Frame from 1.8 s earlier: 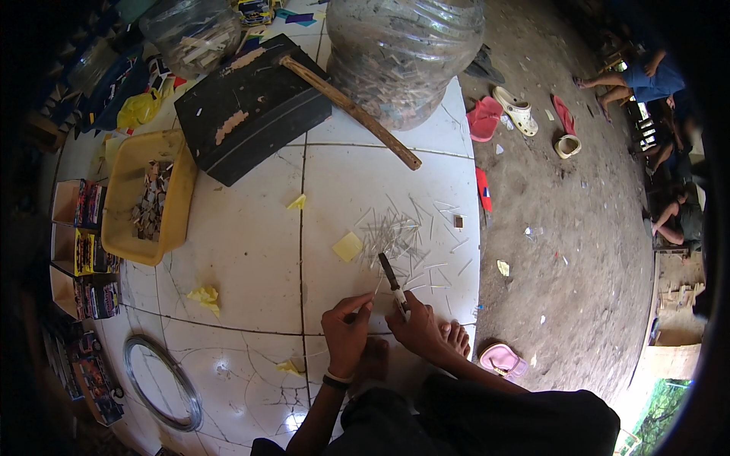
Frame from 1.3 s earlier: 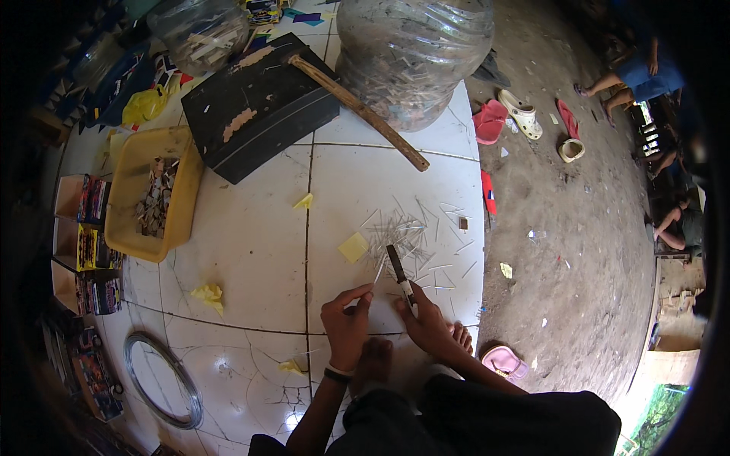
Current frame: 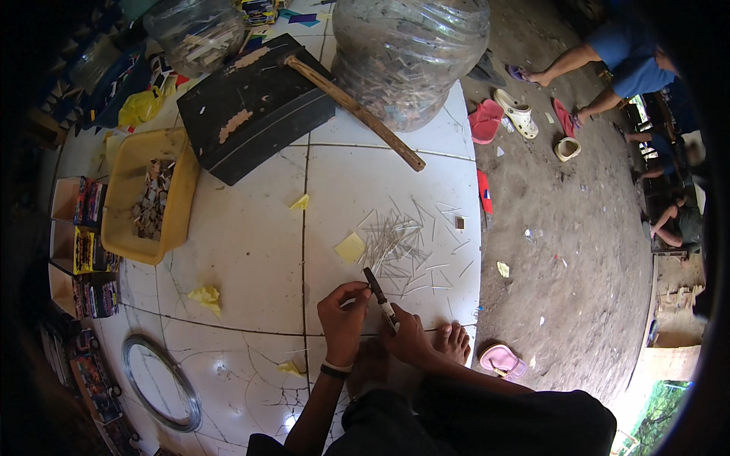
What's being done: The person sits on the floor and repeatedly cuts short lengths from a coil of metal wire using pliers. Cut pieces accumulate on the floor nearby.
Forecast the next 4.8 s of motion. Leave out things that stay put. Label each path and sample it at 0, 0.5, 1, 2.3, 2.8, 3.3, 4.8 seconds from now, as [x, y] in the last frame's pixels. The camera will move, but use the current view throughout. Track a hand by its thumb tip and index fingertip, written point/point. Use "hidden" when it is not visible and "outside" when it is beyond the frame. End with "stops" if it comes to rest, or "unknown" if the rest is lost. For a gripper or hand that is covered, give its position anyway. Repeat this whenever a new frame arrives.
pliers with white handles: [383, 302] [391, 283] [395, 268] [407, 248] [344, 295] [298, 379] [382, 374]
coil of metal wire: [161, 383] [161, 383] [161, 383] [166, 392] [170, 398] [199, 372] [178, 388]
left hand: [367, 291]/[367, 289] [367, 289]/[366, 286] [369, 308]/[355, 298] [197, 393]/[203, 397] [172, 390]/[174, 383] [201, 323]/[204, 319] [127, 376]/[127, 366]
right hand: [381, 324]/[387, 312] [391, 303]/[394, 290] [377, 301]/[378, 279] [378, 297]/[382, 266] [350, 338]/[328, 319] [307, 418]/[296, 401] [366, 404]/[343, 388]

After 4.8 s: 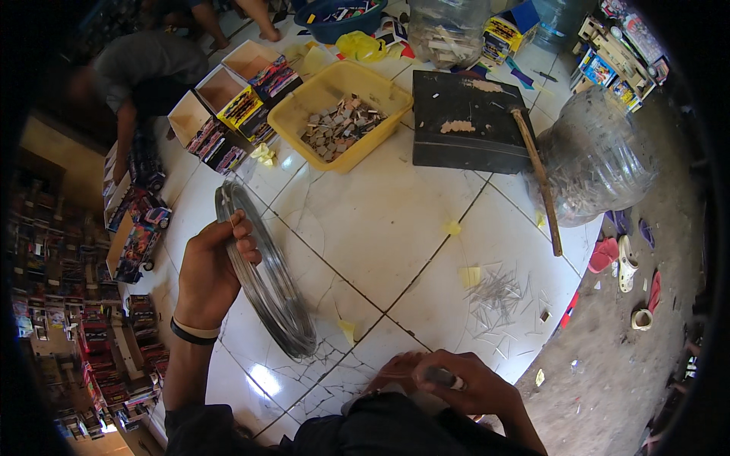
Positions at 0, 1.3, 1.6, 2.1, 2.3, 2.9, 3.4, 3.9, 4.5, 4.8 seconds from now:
pliers with white handles: [443, 377] [632, 373] [594, 368] [579, 397] [564, 412] [359, 316] stops
coil of metal wire: [266, 270] [257, 272] [259, 273] [243, 284] stops
long strand of wire: hidden hidden hidden hidden hidden hidden [349, 283] [392, 323] [457, 373] [472, 400]
left hand: [232, 222]/[241, 216] [293, 227]/[295, 235] [312, 265]/[304, 270] [332, 233]/[336, 218] [347, 242]/[352, 242] [344, 242]/[349, 242] [329, 276]/[342, 277] [316, 275]/[330, 274] [299, 270]/[312, 267] [286, 268]/[297, 265]
right hand: [418, 391]/[409, 368] [620, 389]/[621, 368] [572, 393]/[577, 383] [555, 416]/[563, 405] [550, 423]/[552, 417] [370, 336]/[364, 307] [367, 299]/[367, 291] [454, 383]/[452, 361] [528, 441]/[525, 428] outside/[551, 447]

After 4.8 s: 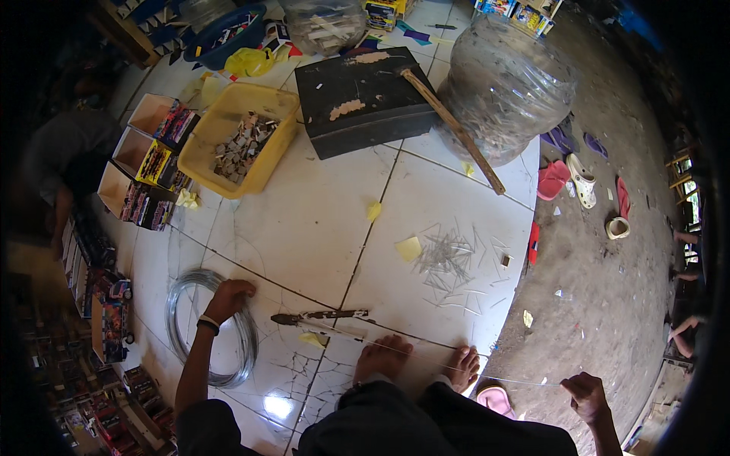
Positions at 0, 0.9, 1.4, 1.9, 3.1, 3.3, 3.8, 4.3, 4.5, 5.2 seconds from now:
pliers with white handles: [316, 321] [316, 321] [316, 321] [316, 321] [444, 324] [488, 306] [444, 308] [439, 309] stops
coil of metal wire: [211, 328] [200, 364] [206, 359] stops
long strand of wire: [456, 367] [508, 274] [538, 185] [489, 227] [525, 191] [462, 249] [428, 293] [429, 294] [428, 293] [432, 288]
left hand: [242, 297]/[250, 291] [225, 344]/[237, 326] [483, 208]/[511, 187] [402, 233]/[430, 228] [473, 228]/[479, 211] [439, 264]/[447, 248] [412, 310]/[421, 295] [409, 317]/[419, 298] [408, 317]/[419, 297] [419, 308]/[428, 285]
right hand: [570, 395]/[563, 385] [606, 290]/[598, 277] [591, 198]/[568, 185] [558, 222]/[544, 218] [437, 338]/[434, 326] [468, 340]/[462, 329] [429, 345]/[430, 325] [428, 349]/[439, 325] stops

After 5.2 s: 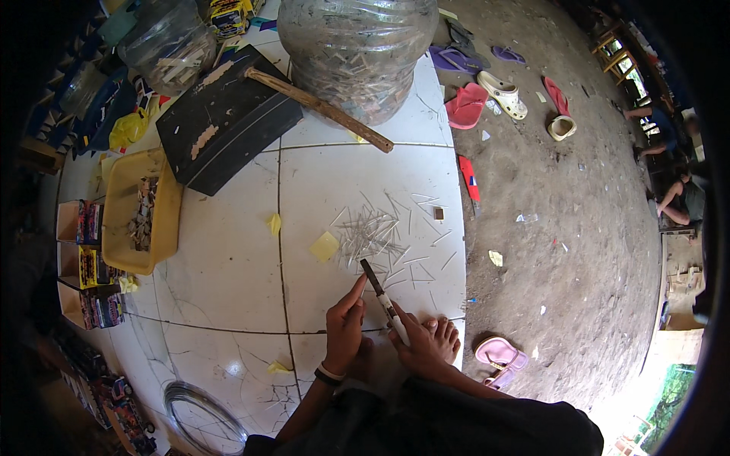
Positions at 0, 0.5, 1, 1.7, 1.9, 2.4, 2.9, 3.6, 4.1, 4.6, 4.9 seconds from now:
long strand of wire: [367, 276] [366, 278] [363, 277] [353, 267] [354, 267] [362, 274] [355, 275] [360, 271] [363, 277] [357, 271] [355, 280]
left hand: [362, 301]/[362, 274] [363, 302]/[363, 276] [359, 302]/[360, 276] [350, 284]/[349, 267] [352, 281]/[351, 265] [355, 286]/[358, 273] [354, 287]/[354, 271] [358, 290]/[359, 269] [358, 293]/[361, 274] [354, 291]/[355, 276] [356, 285]/[358, 276]
right hand: [388, 336]/[393, 305] [390, 334]/[398, 315] [378, 330]/[384, 321] [380, 326]/[384, 303] [380, 326]/[382, 305] [383, 321]/[386, 296] [377, 327]/[381, 296] [380, 327]/[383, 298] [377, 334]/[380, 322] [385, 322]/[391, 301] [376, 327]/[380, 298]

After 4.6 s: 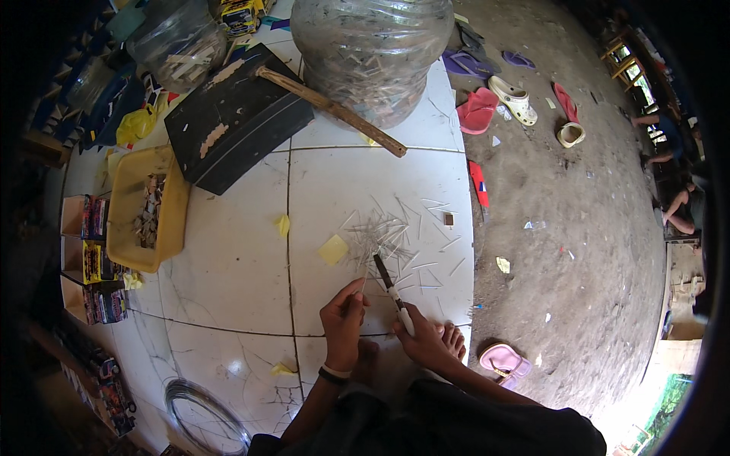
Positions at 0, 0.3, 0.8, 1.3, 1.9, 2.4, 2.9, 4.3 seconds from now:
right hand: [391, 326]/[398, 306] [382, 332]/[387, 303] [389, 329]/[394, 297] [387, 333]/[391, 299] [387, 334]/[390, 302] [387, 331]/[393, 317] [383, 332]/[390, 318] [387, 326]/[392, 297]

